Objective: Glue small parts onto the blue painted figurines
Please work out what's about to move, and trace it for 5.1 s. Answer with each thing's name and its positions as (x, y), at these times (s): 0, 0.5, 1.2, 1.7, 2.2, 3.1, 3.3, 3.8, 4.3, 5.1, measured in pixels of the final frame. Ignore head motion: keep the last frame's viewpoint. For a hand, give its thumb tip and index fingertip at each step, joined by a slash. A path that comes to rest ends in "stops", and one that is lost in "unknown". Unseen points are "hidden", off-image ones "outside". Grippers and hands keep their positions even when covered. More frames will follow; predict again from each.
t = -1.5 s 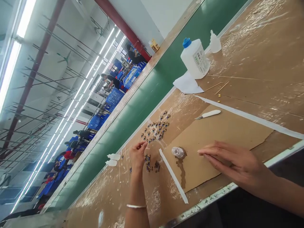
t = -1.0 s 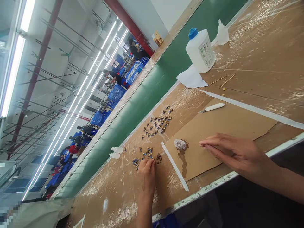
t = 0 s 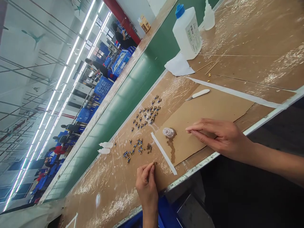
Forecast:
small blue and gold figurine: hidden hidden (126, 162) (128, 162) (142, 154) (157, 135) (161, 129) (166, 127) (167, 127) (154, 163)
left hand: (153, 168)/(154, 164) (157, 173)/(157, 165) (126, 164)/(126, 162) (131, 162)/(130, 161) (140, 156)/(138, 152) (157, 139)/(151, 135) (162, 132)/(158, 131) (165, 129)/(163, 128) (166, 128)/(165, 128) (153, 165)/(149, 167)
right hand: (195, 133)/(188, 132) (193, 133)/(188, 133) (194, 134)/(187, 132) (194, 133)/(187, 131) (197, 132)/(189, 130) (200, 129)/(190, 128) (200, 129)/(191, 128) (203, 127)/(194, 127) (202, 127)/(192, 127) (200, 133)/(192, 129)

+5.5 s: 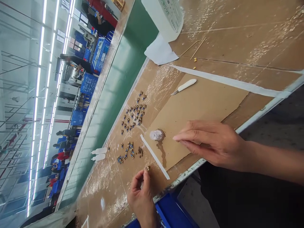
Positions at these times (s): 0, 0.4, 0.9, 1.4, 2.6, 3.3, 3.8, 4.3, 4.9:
small blue and gold figurine: (147, 168) (147, 168) (147, 167) (148, 167) (161, 190) (183, 211) (131, 147) (127, 119) hidden
tiny brown figurine part: (149, 167) (149, 167) (149, 167) (149, 166) (162, 186) (185, 205) (132, 145) hidden hidden
left hand: (146, 170)/(144, 171) (147, 169)/(145, 171) (147, 169)/(145, 171) (147, 169)/(145, 171) (157, 196)/(164, 201) unknown
right hand: (185, 142)/(176, 140) (186, 142)/(175, 140) (187, 141)/(177, 140) (187, 141)/(176, 140) (183, 168)/(174, 169) (188, 203)/(183, 202) (189, 138)/(181, 140) (188, 131)/(180, 131) (190, 134)/(182, 135)

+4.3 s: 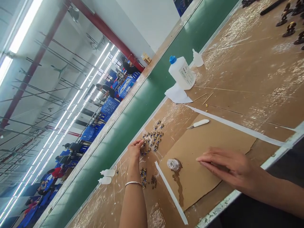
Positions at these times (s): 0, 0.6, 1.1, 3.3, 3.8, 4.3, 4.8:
small blue and gold figurine: hidden hidden hidden hidden (126, 206) (147, 197) (157, 176)
tiny brown figurine part: hidden (153, 184) (159, 198) (161, 201) stops
left hand: (140, 139)/(140, 141) (151, 192)/(153, 189) (157, 201)/(160, 201) unknown

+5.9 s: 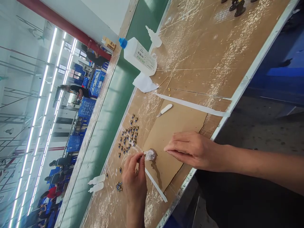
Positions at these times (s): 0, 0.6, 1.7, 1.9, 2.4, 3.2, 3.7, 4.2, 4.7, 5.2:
small blue and gold figurine: (144, 153) (139, 201) (144, 198) (144, 197) (142, 198) (142, 198) (142, 196) (139, 198) (140, 197) (141, 199)
left hand: (144, 157)/(144, 154) (137, 205)/(134, 204) (143, 204)/(143, 200) (144, 203)/(143, 198) (142, 205)/(141, 200) (143, 205)/(142, 200) (141, 203)/(141, 197) (139, 206)/(137, 199) (141, 204)/(139, 199) (141, 206)/(140, 201)
right hand: (171, 152)/(166, 152) (168, 180)/(165, 181) (157, 211)/(154, 206) (158, 217)/(161, 217) (154, 213)/(155, 206) (152, 211)/(153, 205) (160, 221)/(163, 217) (151, 216)/(153, 204) (156, 212)/(157, 205) (155, 214)/(156, 205)

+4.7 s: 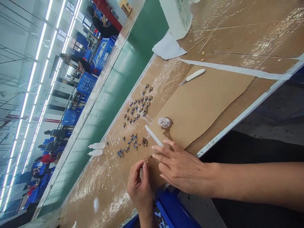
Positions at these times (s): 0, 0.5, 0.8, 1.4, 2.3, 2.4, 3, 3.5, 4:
right hand: (164, 172)/(164, 168) (161, 175)/(161, 169) (165, 176)/(164, 172) (161, 167)/(159, 165) (164, 173)/(164, 171) (167, 174)/(168, 173) (203, 110)/(201, 112) (203, 105)/(201, 106) (205, 104)/(200, 108)

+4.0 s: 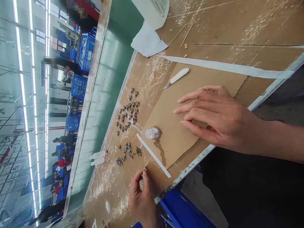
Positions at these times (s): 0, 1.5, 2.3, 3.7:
small blue and gold figurine: (145, 169) (166, 213) outside (146, 187)
tiny brown figurine part: (146, 168) (168, 209) (185, 227) (147, 185)
left hand: (145, 173)/(142, 171) (166, 216)/(162, 212) outside (140, 191)/(141, 186)
right hand: (188, 120)/(184, 123) (174, 211)/(169, 214) outside (182, 173)/(166, 172)

